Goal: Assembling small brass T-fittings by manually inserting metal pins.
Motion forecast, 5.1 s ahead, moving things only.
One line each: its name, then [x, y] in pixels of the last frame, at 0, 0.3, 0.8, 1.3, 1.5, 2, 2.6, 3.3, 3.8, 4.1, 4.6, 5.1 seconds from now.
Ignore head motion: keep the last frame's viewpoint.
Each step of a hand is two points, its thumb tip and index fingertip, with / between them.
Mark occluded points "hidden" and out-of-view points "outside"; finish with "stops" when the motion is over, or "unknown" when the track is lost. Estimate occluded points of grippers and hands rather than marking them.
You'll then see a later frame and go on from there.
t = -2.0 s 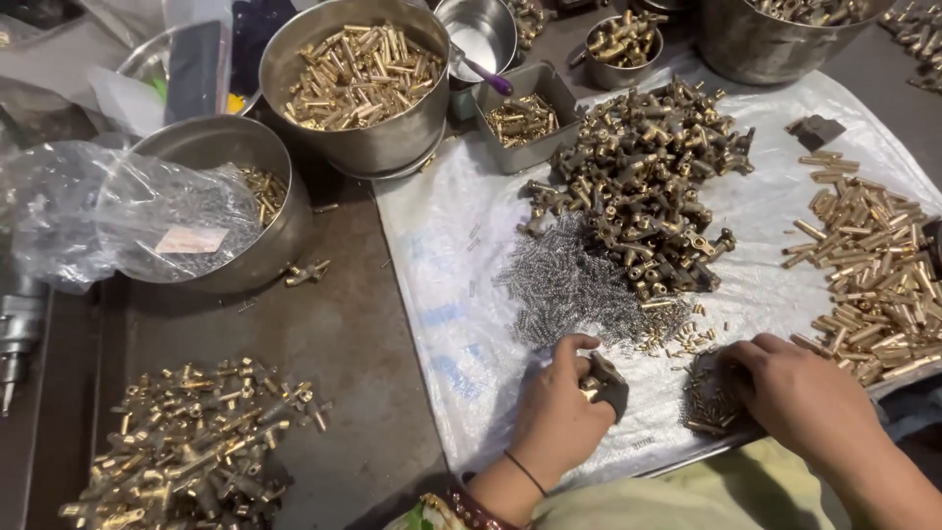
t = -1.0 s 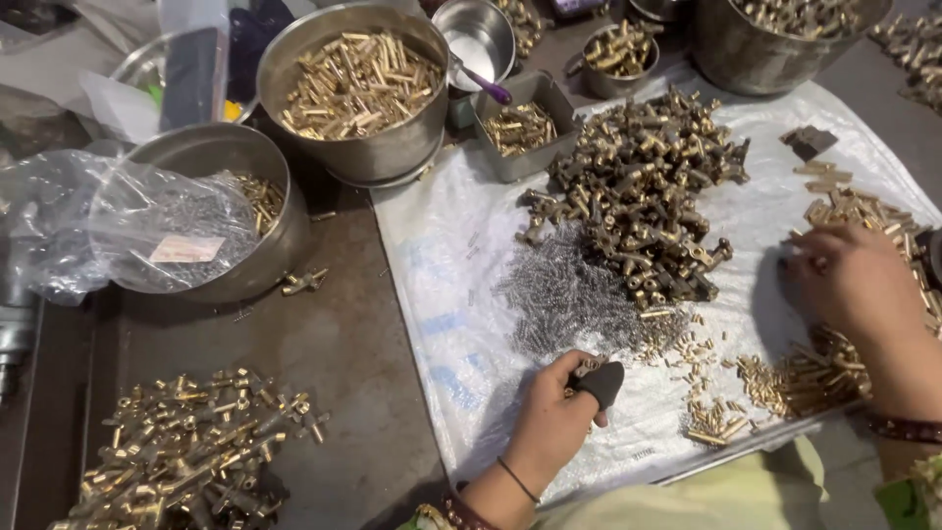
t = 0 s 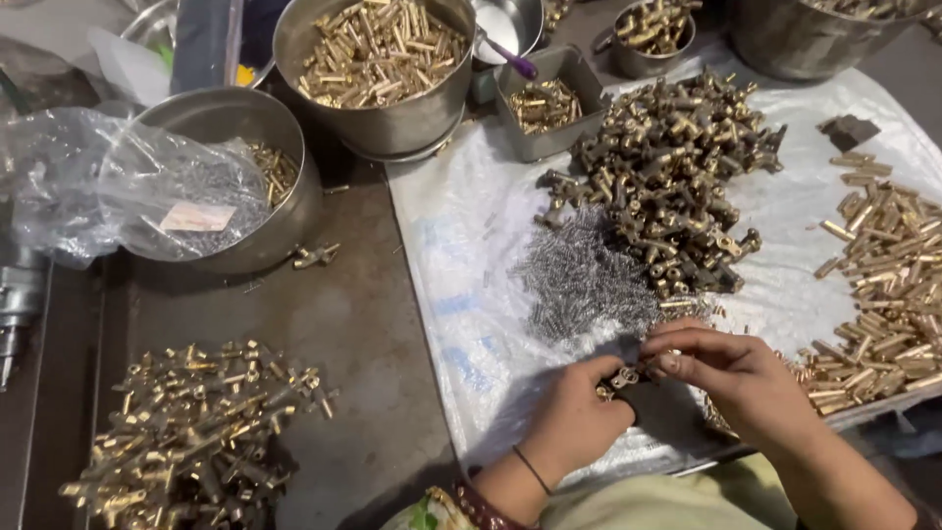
brass T-fittings: [618, 383] [623, 391] [625, 399] [587, 380] [603, 408] [602, 403] [610, 408] [598, 371] [615, 391] [619, 389] [617, 394] [604, 372]
left hand: [627, 405]/[634, 373] [628, 417]/[646, 382] [638, 419]/[651, 393] [618, 386]/[635, 381] [617, 367]/[634, 388] [604, 341]/[628, 383] [622, 368]/[643, 385] [644, 377]/[638, 355] [644, 403]/[635, 387] [635, 412]/[635, 384] [636, 413]/[646, 385] [632, 383]/[634, 367]
right hand: [670, 365]/[653, 349] [666, 370]/[646, 338] [668, 386]/[659, 335] [736, 337]/[730, 312] [692, 367]/[683, 344] [652, 390]/[649, 366] [655, 392]/[651, 373] [687, 350]/[679, 323] [678, 365]/[680, 342] [680, 356]/[672, 331] [655, 393]/[657, 378] [823, 283]/[825, 264]

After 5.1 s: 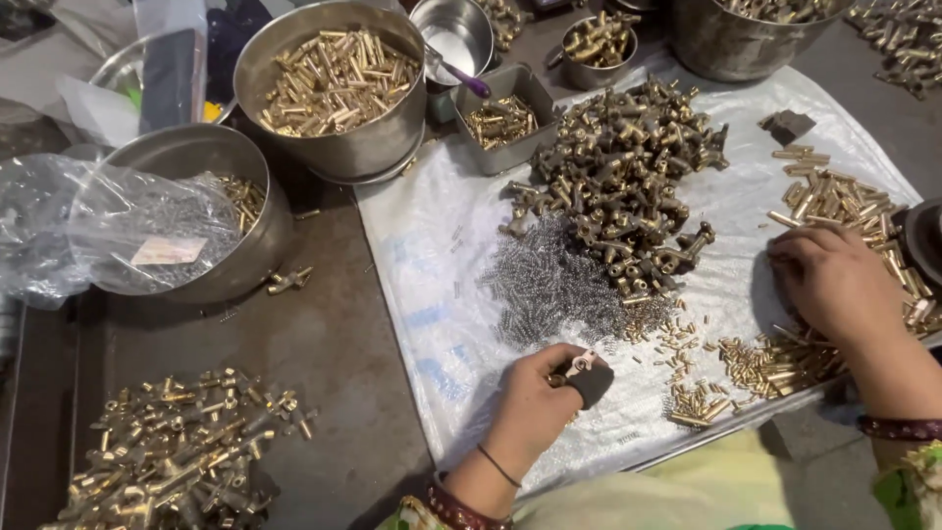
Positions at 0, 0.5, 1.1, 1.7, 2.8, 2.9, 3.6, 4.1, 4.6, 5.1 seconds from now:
brass T-fittings: [574, 368] [591, 386] [578, 421] [563, 389] hidden hidden hidden hidden hidden hidden
brass T-fitting: hidden hidden hidden hidden [694, 251] [706, 251] [562, 360] [568, 364] stops
left hand: [601, 376]/[602, 361] [598, 407]/[606, 373] [605, 389]/[614, 395] [546, 332]/[581, 364] [245, 390]/[223, 345] [385, 372]/[394, 315] [584, 368]/[589, 345] [585, 387]/[593, 368] [588, 381]/[590, 365] [586, 387]/[598, 369]
right hand: [778, 268]/[779, 249] [632, 363]/[616, 354] [637, 389]/[623, 366] [612, 362]/[603, 343] [715, 261]/[695, 228] [721, 260]/[708, 229] [681, 321]/[679, 309] [673, 318]/[676, 301] [705, 307]/[698, 290] [679, 308]/[675, 295]

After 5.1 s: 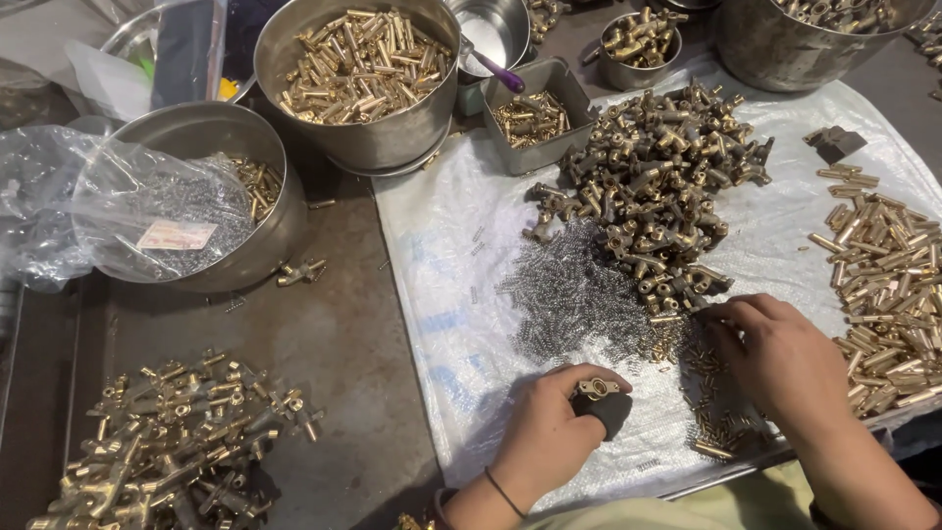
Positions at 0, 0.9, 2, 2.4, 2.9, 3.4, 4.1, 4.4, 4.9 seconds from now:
brass T-fitting: [596, 389] [604, 393] [597, 379] [602, 388] [601, 388] [610, 395] [614, 445] [603, 433] [586, 414]
long brass pin: hidden hidden [737, 328] [643, 381] [636, 385] [626, 379] hidden hidden hidden
left hand: [613, 411]/[626, 393] [603, 425]/[622, 388] [604, 418]/[627, 389] [602, 424]/[622, 387] [609, 413]/[625, 385] [619, 422]/[626, 393] [619, 417]/[635, 430] [601, 416]/[631, 416] [590, 370]/[606, 413]
right hand: [712, 331]/[708, 316] [646, 396]/[636, 377] [748, 345]/[738, 324] [665, 395]/[645, 374] [653, 412]/[646, 382] [650, 381]/[635, 364] [641, 427]/[631, 400] [758, 346]/[750, 322] [707, 362]/[695, 342]

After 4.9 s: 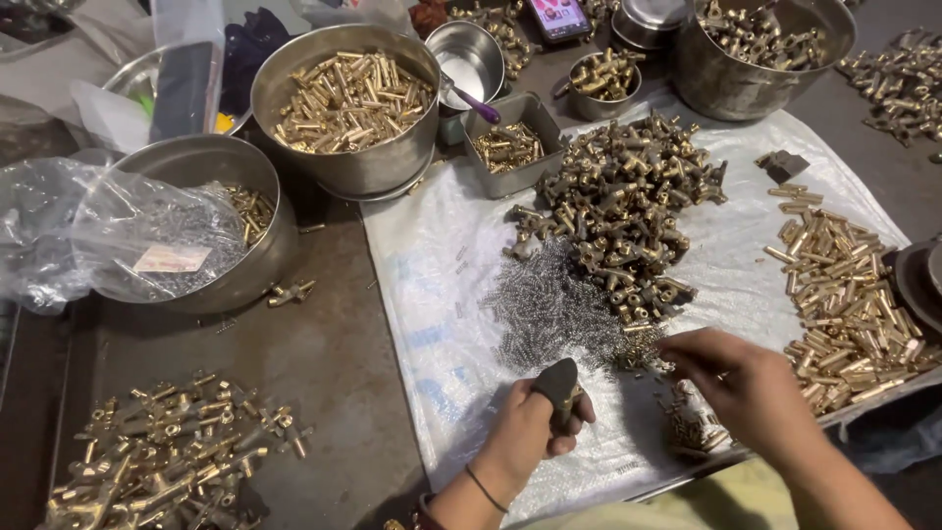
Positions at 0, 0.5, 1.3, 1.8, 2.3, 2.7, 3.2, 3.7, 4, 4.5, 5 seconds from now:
brass T-fitting: hidden hidden hidden [701, 266] [706, 287] [725, 287] [575, 362] [554, 370] [574, 376] [571, 389] [588, 401]
left hand: [566, 376]/[582, 417] [554, 361]/[571, 400] [575, 378]/[582, 400] [578, 384]/[579, 408] [558, 372]/[581, 392] [578, 395]/[591, 382] [573, 408]/[552, 350] [580, 382]/[574, 369] [584, 397]/[589, 370] [584, 406]/[592, 383] [592, 429]/[621, 393]
right hand: [674, 365]/[663, 347] [585, 410]/[580, 391] [670, 282]/[669, 250] [683, 277]/[700, 245] [693, 304]/[707, 259] [699, 286]/[711, 267] [598, 371]/[595, 347] [760, 273]/[749, 271] [693, 354]/[689, 334] [667, 438]/[671, 411] [662, 407]/[646, 390]

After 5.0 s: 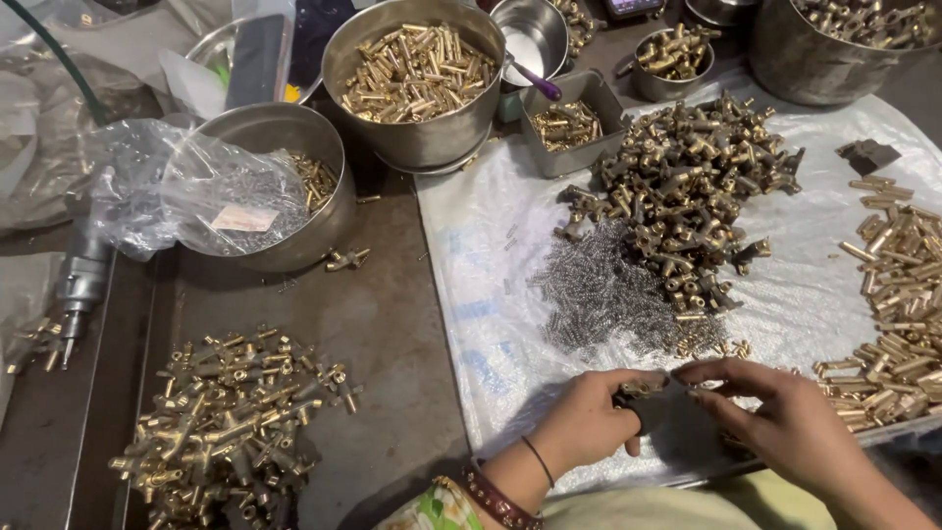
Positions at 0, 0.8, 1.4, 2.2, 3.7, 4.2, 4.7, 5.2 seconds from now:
brass T-fitting: [633, 392] [629, 399] [627, 383] [644, 406] [584, 375] [597, 382] stops
left hand: [636, 419]/[669, 386] [643, 423]/[655, 407] [622, 404]/[642, 380] [632, 431]/[653, 409] [596, 339]/[611, 362] [601, 339]/[619, 380] [583, 321]/[600, 371] [579, 334]/[606, 362]
right hand: [711, 404]/[695, 387] [665, 404]/[663, 393] [828, 358]/[835, 342] [679, 380]/[662, 371] [725, 382]/[720, 362] [686, 339]/[688, 318] [614, 375]/[611, 357] [620, 371]/[618, 352]

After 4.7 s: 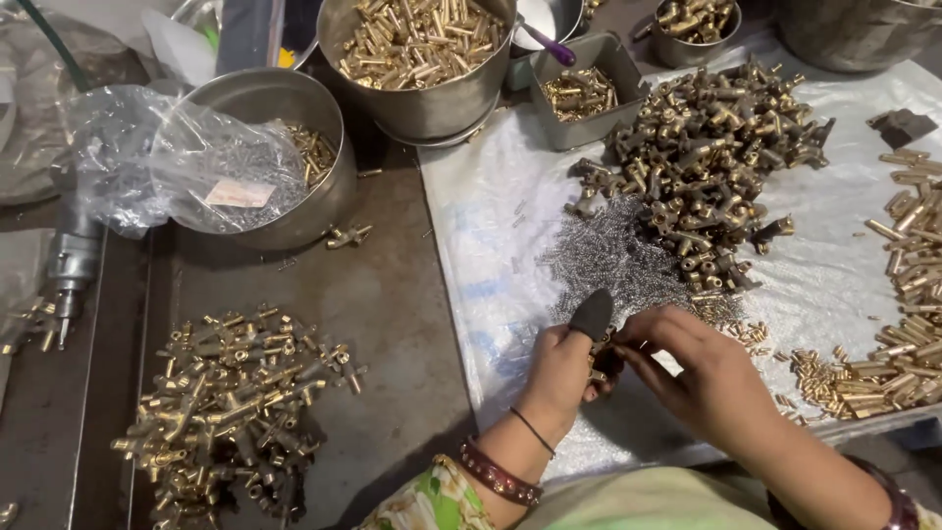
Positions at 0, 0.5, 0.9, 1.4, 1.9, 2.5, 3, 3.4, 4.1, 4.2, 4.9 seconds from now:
brass T-fitting: hidden hidden hidden hidden [731, 274] [619, 286] [673, 398] [645, 374] [692, 310] [691, 324] [664, 354]
left hand: [596, 302]/[612, 353] [590, 315]/[618, 344] [598, 315]/[620, 347] [614, 334]/[617, 375] [629, 342]/[639, 331] [643, 298]/[645, 275] [696, 415]/[694, 380] [671, 390]/[667, 365] [715, 334]/[730, 303] [720, 348]/[727, 316] [662, 371]/[676, 334]
right hand: [628, 359]/[625, 340] [633, 355]/[632, 335] [633, 364]/[634, 346] [727, 280]/[742, 263] [717, 278]/[730, 264] [711, 417]/[679, 389] [727, 398]/[721, 371] [763, 411]/[750, 386] [759, 403]/[750, 369] [797, 345]/[783, 313] [717, 337]/[699, 322]

